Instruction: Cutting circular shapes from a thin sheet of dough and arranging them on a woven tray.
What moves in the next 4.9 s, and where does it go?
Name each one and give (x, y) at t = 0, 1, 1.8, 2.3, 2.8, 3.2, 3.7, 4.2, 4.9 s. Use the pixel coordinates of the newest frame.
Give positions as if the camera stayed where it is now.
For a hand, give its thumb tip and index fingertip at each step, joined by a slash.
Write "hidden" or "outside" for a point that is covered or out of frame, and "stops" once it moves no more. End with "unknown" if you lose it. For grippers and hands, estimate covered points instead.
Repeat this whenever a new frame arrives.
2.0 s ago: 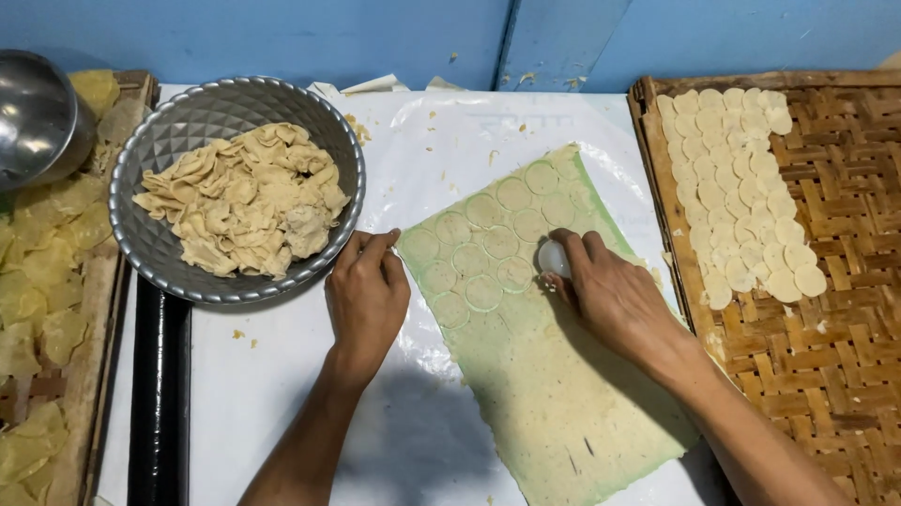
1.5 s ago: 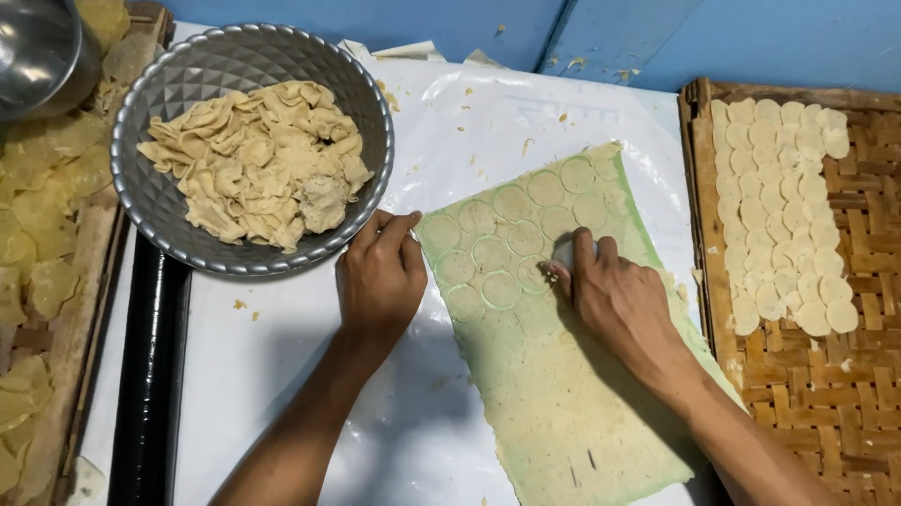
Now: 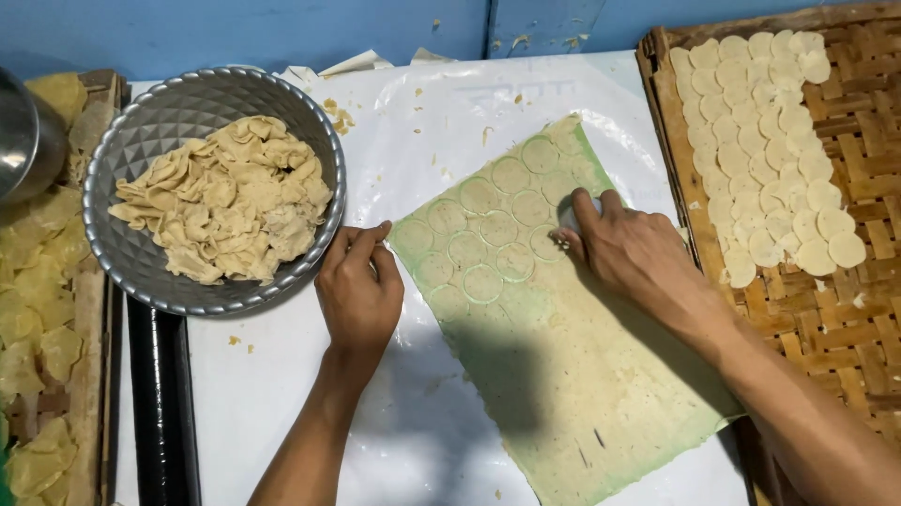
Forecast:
small translucent round cutter: (574, 215) (604, 206) (476, 340) (457, 342) (559, 448) (566, 460) (537, 349) (490, 236) (490, 221)
green board with dough sheet: (559, 306) (555, 307) (560, 311) (559, 313) (564, 306) (566, 313) (559, 255) (537, 255) (556, 247)
left hand: (373, 246)/(390, 230) (373, 250)/(388, 230) (377, 251)/(386, 225) (378, 251)/(389, 227) (372, 246)/(383, 220) (378, 247)/(383, 213) (412, 173)/(396, 134) (409, 182)/(392, 134) (421, 180)/(395, 134)
right hand: (567, 232)/(581, 210) (602, 224)/(611, 198) (473, 358)/(477, 312) (452, 360)/(461, 321) (546, 446)/(567, 437) (563, 449)/(560, 434) (528, 369)/(536, 317) (478, 250)/(498, 217) (482, 241)/(499, 211)

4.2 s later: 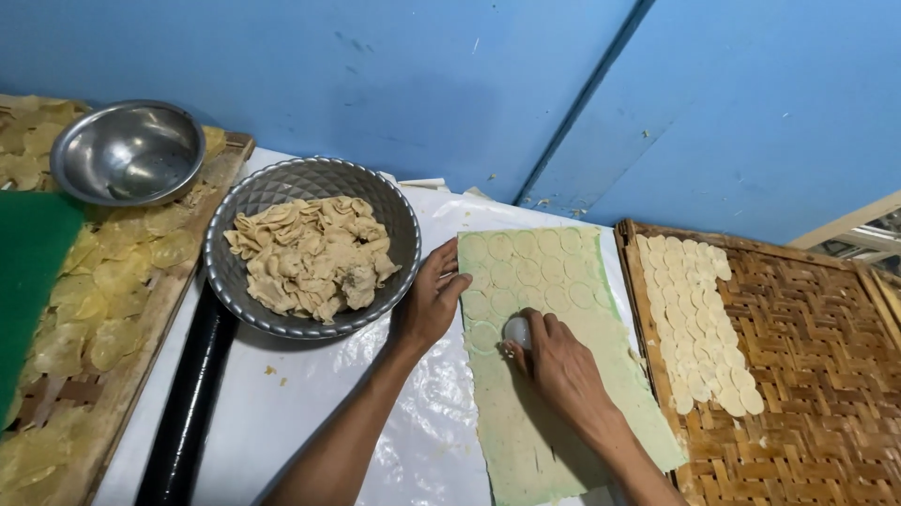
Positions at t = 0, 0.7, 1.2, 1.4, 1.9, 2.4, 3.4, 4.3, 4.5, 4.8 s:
small translucent round cutter: (517, 332) (518, 320) (553, 323) (548, 328) (541, 323) (557, 320) (572, 325) (597, 318) (599, 319) (618, 317)
right hand: (507, 341)/(524, 318) (511, 334)/(525, 313) (542, 339)/(556, 313) (541, 339)/(553, 317) (529, 328)/(545, 319) (548, 324)/(559, 314) (567, 329)/(576, 320) (595, 327)/(603, 320) (594, 328)/(603, 323) (619, 324)/(626, 316)

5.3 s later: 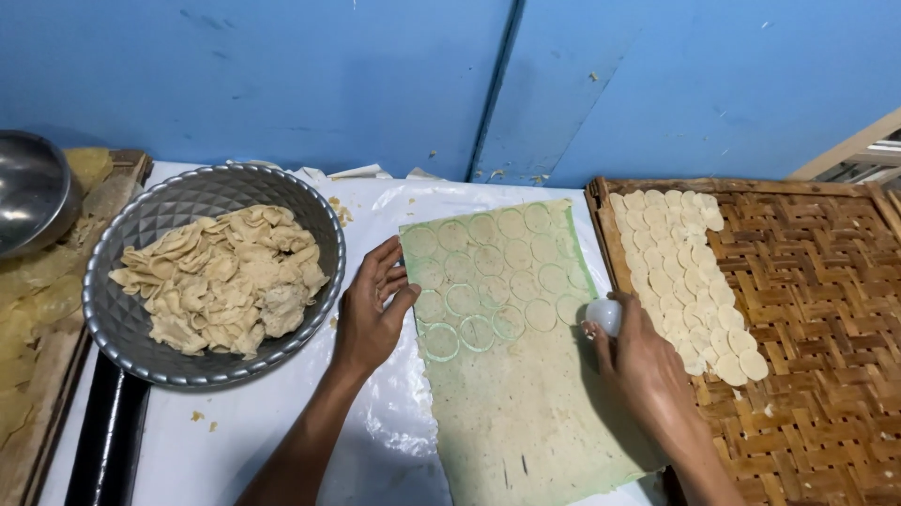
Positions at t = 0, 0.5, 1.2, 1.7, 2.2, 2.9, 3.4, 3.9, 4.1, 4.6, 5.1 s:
small translucent round cutter: (602, 316) (450, 379) (446, 379) (479, 367) (479, 367) (515, 356) (509, 352) (549, 361) (549, 361) (548, 350) (528, 340)
left hand: (417, 286)/(396, 237) (416, 287)/(397, 238) (416, 288)/(397, 239) (418, 288)/(397, 239) (417, 288)/(396, 240) (419, 288)/(398, 238) (419, 289)/(400, 238) (403, 273)/(405, 247) (405, 272)/(409, 256) (395, 264)/(386, 262) (394, 267)/(380, 261)
right hand: (597, 327)/(610, 306) (440, 399)/(454, 362) (435, 390)/(450, 364) (464, 379)/(489, 353) (463, 379)/(486, 356) (505, 372)/(522, 343) (494, 365)/(517, 346) (545, 365)/(558, 352) (545, 367)/(557, 354) (540, 362)/(554, 330) (519, 351)/(538, 335)

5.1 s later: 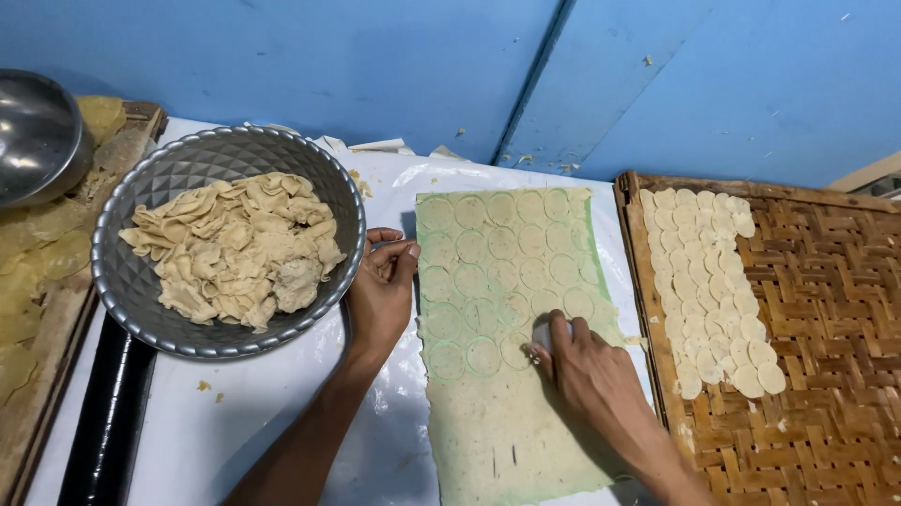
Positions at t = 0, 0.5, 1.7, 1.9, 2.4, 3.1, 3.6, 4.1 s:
small translucent round cutter: (545, 337) (548, 337) (631, 337) (622, 337) (613, 325) outside (496, 375) (456, 355)
green board with dough sheet: (525, 337) (527, 343) (531, 343) (531, 343) (529, 342) (537, 336) (536, 304) (533, 305)
left hand: (415, 250)/(401, 242) (416, 248)/(405, 242) (417, 249)/(406, 244) (417, 249)/(403, 242) (418, 249)/(404, 243) (428, 254)/(417, 228) (432, 258)/(418, 215) (435, 260)/(420, 216)
right hand: (536, 347)/(555, 333) (538, 346)/(552, 328) (630, 345)/(642, 325) (616, 351)/(637, 325) (608, 337)/(626, 324) (579, 495)/(574, 484) (487, 399)/(505, 356) (446, 373)/(468, 341)

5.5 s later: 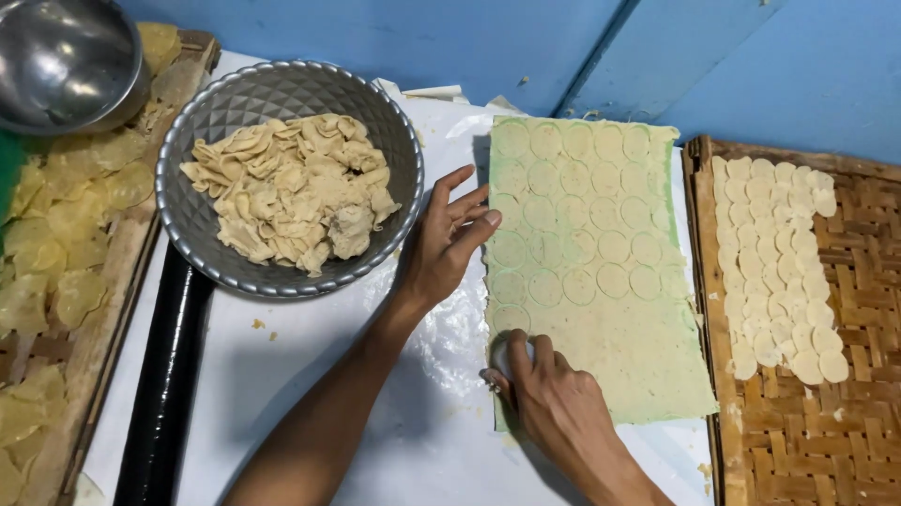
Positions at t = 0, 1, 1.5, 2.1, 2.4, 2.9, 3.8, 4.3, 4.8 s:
small translucent round cutter: (504, 354) (506, 402) (554, 339) (539, 323) (546, 322) (575, 334) (565, 321) (582, 323) (604, 329)
green board with dough sheet: (593, 267) (597, 268) (599, 279) (593, 278) (600, 280) (598, 283) (585, 277) (579, 280) (573, 278)
left hand: (495, 218)/(476, 168) (497, 220)/(478, 171) (498, 222)/(479, 171) (495, 221)/(477, 171) (487, 225)/(475, 177) (491, 232)/(473, 175) (481, 223)/(463, 170) (475, 223)/(454, 168) (469, 221)/(450, 166)
right hand: (491, 370)/(520, 340) (490, 418)/(520, 381) (538, 359)/(563, 321) (521, 333)/(546, 314) (532, 331)/(554, 314) (566, 340)/(584, 324) (551, 332)/(576, 316) (577, 330)/(589, 310) (596, 345)/(612, 308)

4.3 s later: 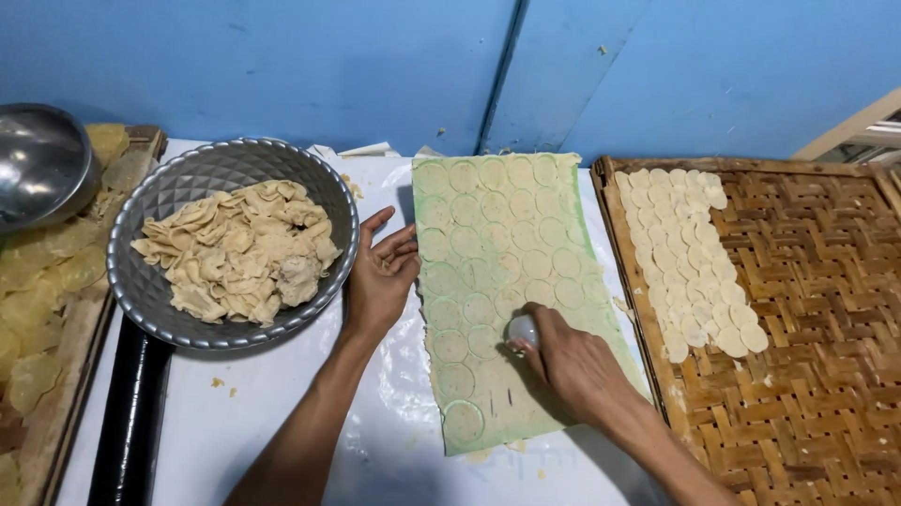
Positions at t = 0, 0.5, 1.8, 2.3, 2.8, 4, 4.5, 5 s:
small translucent round cutter: (522, 332) (543, 335) (568, 333) (564, 329) (604, 334) (603, 433) (552, 388) (487, 356)
green board with dough sheet: (515, 295) (510, 294) (507, 297) (506, 296) (508, 295) (508, 287) (517, 267) (509, 262)
left hand: (417, 257)/(393, 212) (412, 256)/(389, 212) (414, 253)/(390, 212) (413, 253)/(391, 213) (415, 252)/(393, 212) (418, 244)/(400, 216) (426, 247)/(411, 205) (424, 245)/(410, 206)
right hand: (518, 338)/(528, 320) (537, 349)/(548, 316) (563, 343)/(574, 322) (551, 339)/(570, 329) (601, 347)/(614, 322) (598, 422)/(608, 421) (540, 404)/(563, 364) (477, 374)/(492, 337)

